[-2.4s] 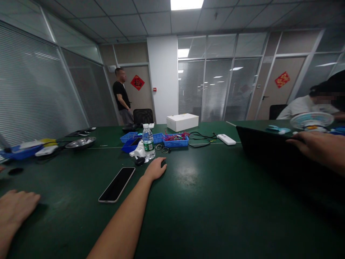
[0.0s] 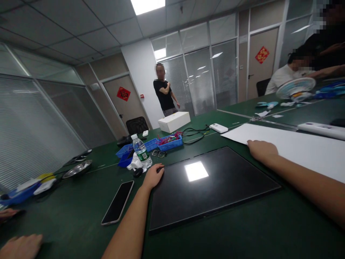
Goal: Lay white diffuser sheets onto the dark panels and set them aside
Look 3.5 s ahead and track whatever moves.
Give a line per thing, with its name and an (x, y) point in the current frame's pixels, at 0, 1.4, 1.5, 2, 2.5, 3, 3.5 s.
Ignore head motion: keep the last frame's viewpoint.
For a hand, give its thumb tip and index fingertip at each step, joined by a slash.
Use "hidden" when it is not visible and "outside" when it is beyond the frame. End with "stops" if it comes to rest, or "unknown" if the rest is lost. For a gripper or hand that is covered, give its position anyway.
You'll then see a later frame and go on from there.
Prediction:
opaque white sheet: (291, 147) (209, 182) (209, 182) (208, 184) (208, 184) (208, 184) hidden
translucent diffuser sheet: hidden (293, 146) (293, 146) (293, 146) (295, 146) (225, 170) (216, 180)
right hand: (250, 145)/(252, 148) (210, 214)/(210, 210) (210, 216)/(209, 211) (230, 154)/(226, 146) (253, 143)/(253, 146) (216, 184)/(213, 184) (213, 214)/(216, 210)

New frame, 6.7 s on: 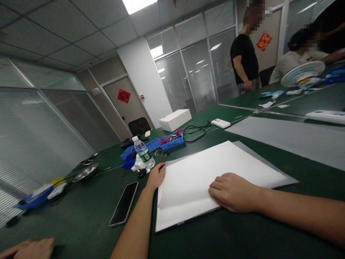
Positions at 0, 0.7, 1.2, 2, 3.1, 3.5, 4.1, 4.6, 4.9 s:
translucent diffuser sheet: (291, 137) (291, 137) (291, 137) (290, 138) (211, 180) stops
right hand: (217, 197)/(217, 197) (218, 210)/(219, 205) (220, 218)/(213, 210) (254, 140)/(259, 143) (209, 200)/(214, 200) unknown

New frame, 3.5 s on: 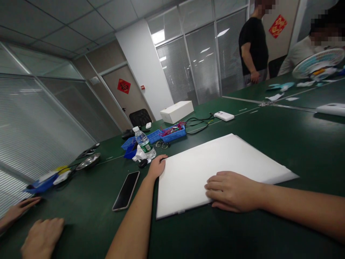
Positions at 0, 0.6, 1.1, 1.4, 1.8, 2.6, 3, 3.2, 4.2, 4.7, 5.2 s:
dark glossy panel: hidden hidden hidden hidden hidden (212, 179) (216, 163) (215, 161) (219, 157) (233, 140) (254, 122)
translucent diffuser sheet: (213, 170) (214, 172) (214, 171) (215, 171) (217, 169) (212, 158) (215, 146) (216, 143) (217, 143) hidden hidden
left hand: (164, 161)/(167, 157) (164, 160)/(168, 157) (165, 160)/(168, 157) (165, 159)/(168, 157) (166, 159)/(169, 157) (164, 159)/(167, 157) (167, 165)/(170, 157) (171, 167)/(172, 157) (171, 162)/(172, 154) (168, 164)/(168, 157) (167, 164)/(168, 159)

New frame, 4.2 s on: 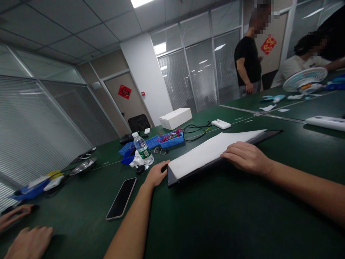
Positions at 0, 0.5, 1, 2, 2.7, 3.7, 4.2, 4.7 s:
dark glossy panel: (216, 164) (228, 149) (247, 132) hidden hidden hidden hidden hidden
dark glossy panel: hidden hidden hidden (211, 165) (204, 176) (212, 199) stops
translucent diffuser sheet: hidden hidden hidden (252, 146) (252, 146) (278, 144) (209, 173) (207, 176)
right hand: (228, 158)/(223, 156) (232, 145)/(235, 139) (256, 126)/(264, 127) (222, 181)/(221, 179) (207, 192)/(208, 185) (241, 148)/(241, 149) (211, 196)/(207, 192) (230, 153)/(226, 145)

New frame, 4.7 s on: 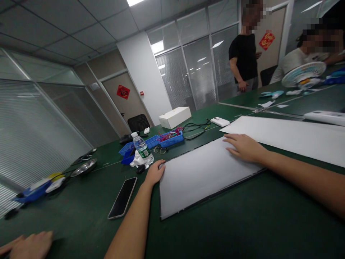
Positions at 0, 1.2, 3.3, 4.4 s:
translucent diffuser sheet: (288, 137) (268, 141) (207, 172) hidden
translucent diffuser sheet: hidden hidden (273, 140) (203, 175)
right hand: (229, 150)/(224, 142) (233, 143)/(233, 144) (237, 140)/(243, 142) (236, 142)/(233, 135)

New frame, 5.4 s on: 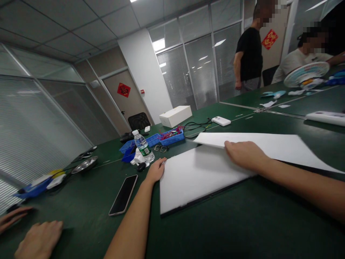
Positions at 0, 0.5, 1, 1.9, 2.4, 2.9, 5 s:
dark glossy panel: hidden hidden hidden hidden (210, 172) (209, 164) (266, 124)
opaque white sheet: (259, 147) (214, 165) (211, 169) (211, 169) (210, 152) (211, 147) hidden
left hand: (165, 164)/(167, 159) (164, 162)/(166, 158) (165, 163)/(166, 159) (167, 164)/(166, 160) (163, 166)/(170, 164) (172, 173)/(173, 164) (162, 167)/(164, 163)
right hand: (229, 151)/(230, 152) (213, 189)/(214, 187) (217, 197)/(209, 189) (217, 193)/(208, 189) (225, 165)/(218, 163) (227, 151)/(218, 149) (270, 113)/(276, 106)

